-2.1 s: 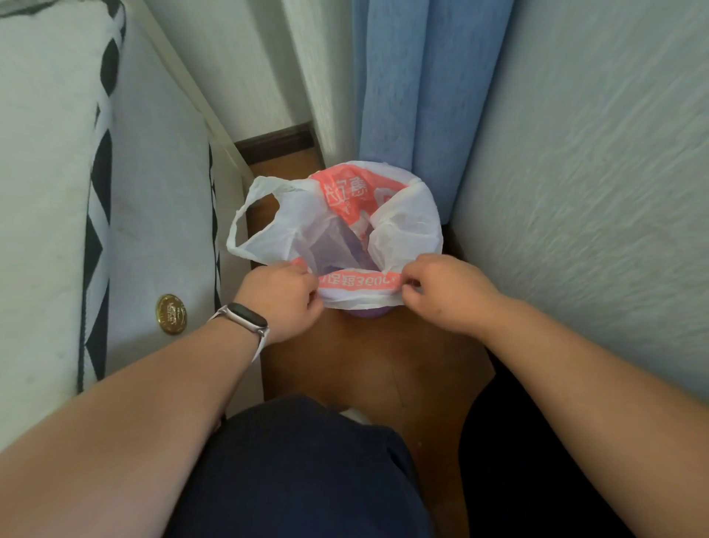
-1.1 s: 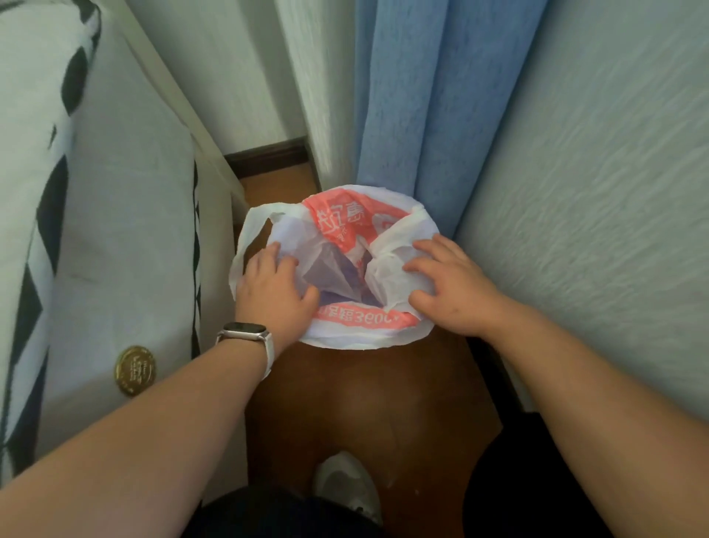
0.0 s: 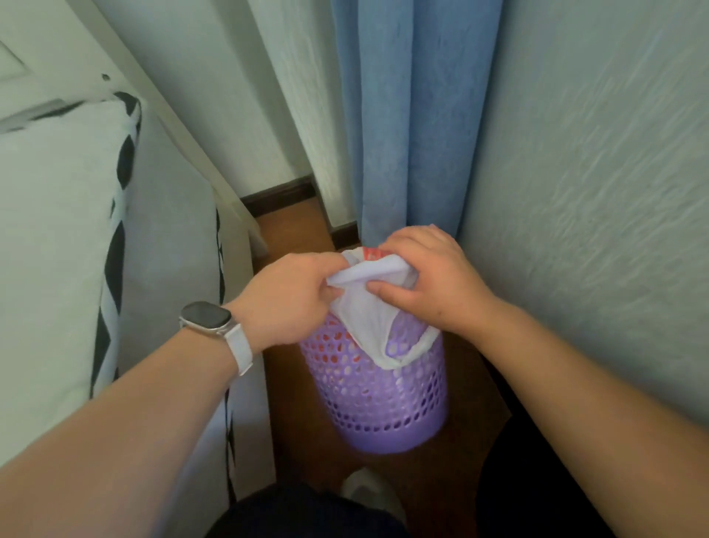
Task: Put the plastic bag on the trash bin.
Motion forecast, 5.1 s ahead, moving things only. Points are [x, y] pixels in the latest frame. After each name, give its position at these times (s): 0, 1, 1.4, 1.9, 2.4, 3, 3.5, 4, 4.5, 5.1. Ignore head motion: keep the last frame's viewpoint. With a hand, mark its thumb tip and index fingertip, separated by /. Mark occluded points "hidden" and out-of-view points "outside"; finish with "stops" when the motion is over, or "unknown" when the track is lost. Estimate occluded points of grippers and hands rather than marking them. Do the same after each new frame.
white and red plastic bag: [366, 291] [356, 236] [361, 234] [349, 237] [357, 240] [354, 224] [362, 227] [366, 227] [355, 217] [354, 234]
purple perforated trash bin: [374, 361] [362, 354] [360, 359] [346, 344] [365, 351] [375, 353] [367, 349] [365, 341] [377, 350] [370, 350]
left hand: [341, 286]/[350, 285] [333, 231]/[327, 247] [350, 239]/[341, 243] [317, 224]/[319, 236] [348, 241]/[349, 242] [330, 223]/[322, 241] [320, 224]/[326, 237] [352, 231]/[360, 217] [317, 213]/[321, 229] [369, 235]/[360, 230]
right hand: [369, 281]/[378, 254] [343, 244]/[371, 224] [368, 229]/[394, 241] [378, 227]/[395, 228] [368, 240]/[389, 240] [393, 214]/[407, 223] [382, 223]/[383, 215] [370, 223]/[388, 231] [397, 202]/[399, 190] [383, 227]/[383, 228]

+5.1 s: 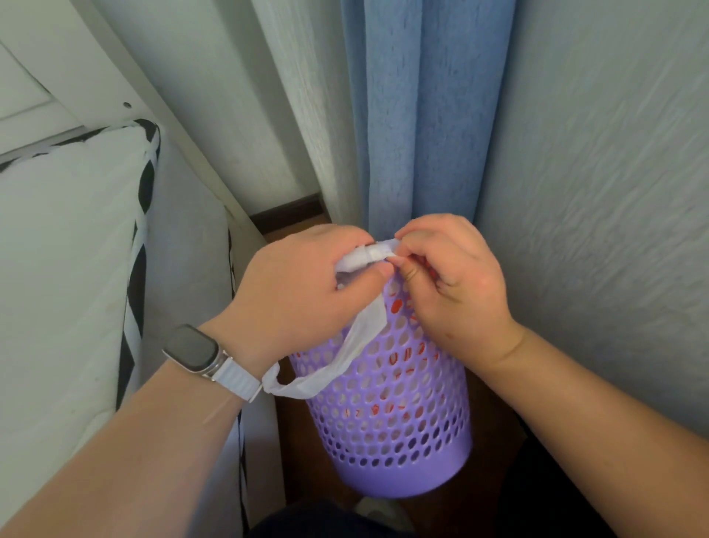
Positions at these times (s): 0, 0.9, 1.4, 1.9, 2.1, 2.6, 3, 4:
white and red plastic bag: [371, 255] [369, 248] [379, 243] [371, 240] [376, 231] [388, 239] [379, 227] [380, 219]
purple perforated trash bin: [388, 372] [374, 364] [387, 379] [368, 371] [379, 358] [368, 367] [387, 352] [392, 356]
left hand: [388, 257]/[377, 251] [372, 247]/[352, 260] [359, 243]/[340, 259] [336, 235]/[344, 241] [330, 227]/[333, 237] [365, 238]/[368, 232] [337, 231]/[338, 236] [340, 224]/[342, 230]
right hand: [400, 247]/[400, 249] [400, 246]/[407, 231] [400, 238]/[412, 242] [398, 238]/[418, 248] [417, 225]/[430, 234] [387, 241]/[411, 249] [423, 222]/[427, 228] [424, 209]/[422, 196]

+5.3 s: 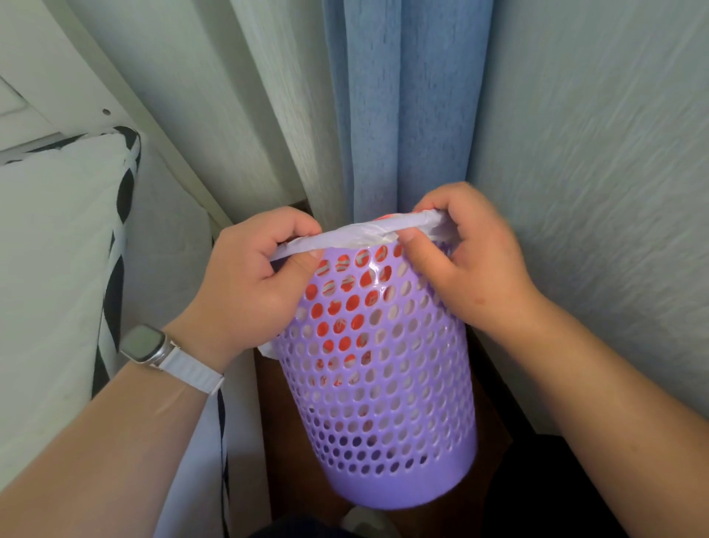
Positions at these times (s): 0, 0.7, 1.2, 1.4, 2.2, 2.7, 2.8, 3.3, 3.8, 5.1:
white and red plastic bag: [363, 233] [361, 242] [367, 224] [370, 235] [374, 240] [367, 256] [365, 247] [378, 244] [381, 240] [367, 252]
purple perforated trash bin: [377, 364] [348, 375] [369, 370] [371, 365] [379, 367] [354, 365] [352, 365] [370, 357] [375, 366] [351, 380]
left hand: [312, 241]/[318, 244] [359, 241]/[330, 244] [320, 229]/[304, 248] [340, 245]/[334, 228] [320, 238]/[328, 248] [343, 246]/[339, 249] [331, 236]/[325, 246] [362, 250]/[365, 228] [336, 235]/[358, 233] [357, 249]/[334, 257]
right hand: [406, 225]/[418, 216] [373, 245]/[392, 242] [402, 218]/[412, 224] [400, 232]/[414, 238] [401, 231]/[420, 234] [380, 247]/[390, 238] [392, 239]/[394, 230] [383, 244]/[405, 246] [398, 232]/[390, 215] [374, 252]/[378, 250]

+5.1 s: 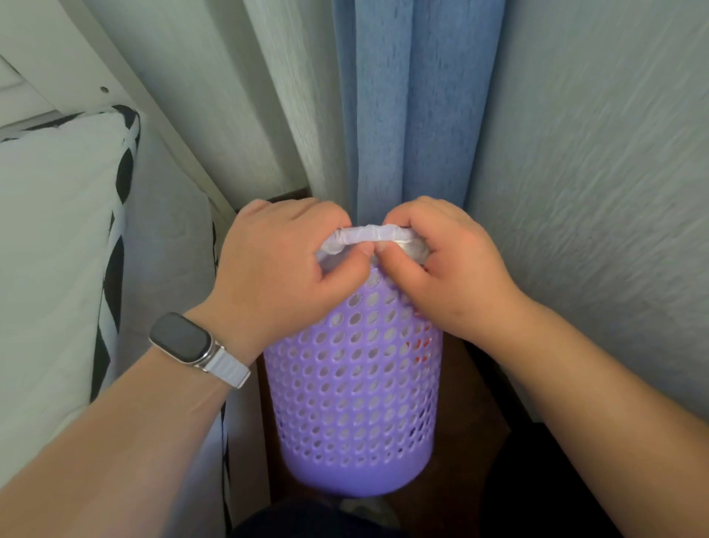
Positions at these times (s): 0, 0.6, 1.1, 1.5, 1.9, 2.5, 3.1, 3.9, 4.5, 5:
white and red plastic bag: [372, 235] [378, 229] [374, 231] [387, 238] [377, 223] [379, 230] [392, 228] [374, 219] [382, 220] [383, 235]
purple perforated trash bin: [354, 364] [373, 360] [377, 343] [370, 358] [384, 335] [364, 345] [378, 364] [374, 342] [375, 355] [363, 367]
left hand: [362, 232]/[339, 240] [363, 226]/[346, 224] [334, 227]/[336, 228] [371, 238]/[374, 225] [341, 226]/[346, 226] [345, 230]/[351, 228] [358, 233]/[368, 214] [323, 222]/[334, 224] [326, 223]/[333, 227] [358, 232]/[358, 232]
right hand: [380, 235]/[383, 234] [400, 224]/[410, 232] [399, 218]/[410, 219] [382, 236]/[395, 239] [396, 220]/[410, 217] [384, 234]/[397, 227] [387, 228]/[411, 235] [422, 191]/[417, 216] [404, 223]/[418, 228] [380, 237]/[397, 241]

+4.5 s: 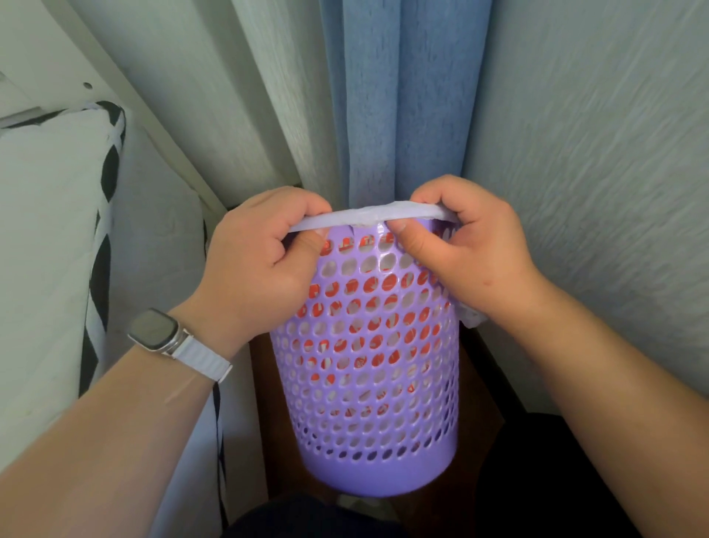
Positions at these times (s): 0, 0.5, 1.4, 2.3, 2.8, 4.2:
white and red plastic bag: [372, 214] [374, 229] [370, 205] [380, 221] [383, 230] [352, 230]
purple perforated trash bin: [368, 349] [355, 361] [377, 344] [385, 360] [370, 351] [360, 311]
left hand: [316, 218]/[324, 222] [348, 227]/[349, 226] [312, 211]/[311, 226] [343, 209]/[336, 209] [364, 223]/[359, 216] [336, 269]/[341, 268]
right hand: [395, 216]/[409, 222] [371, 231]/[389, 235] [403, 199]/[407, 202] [396, 211]/[404, 209] [384, 218]/[411, 228] [379, 276]/[386, 262]

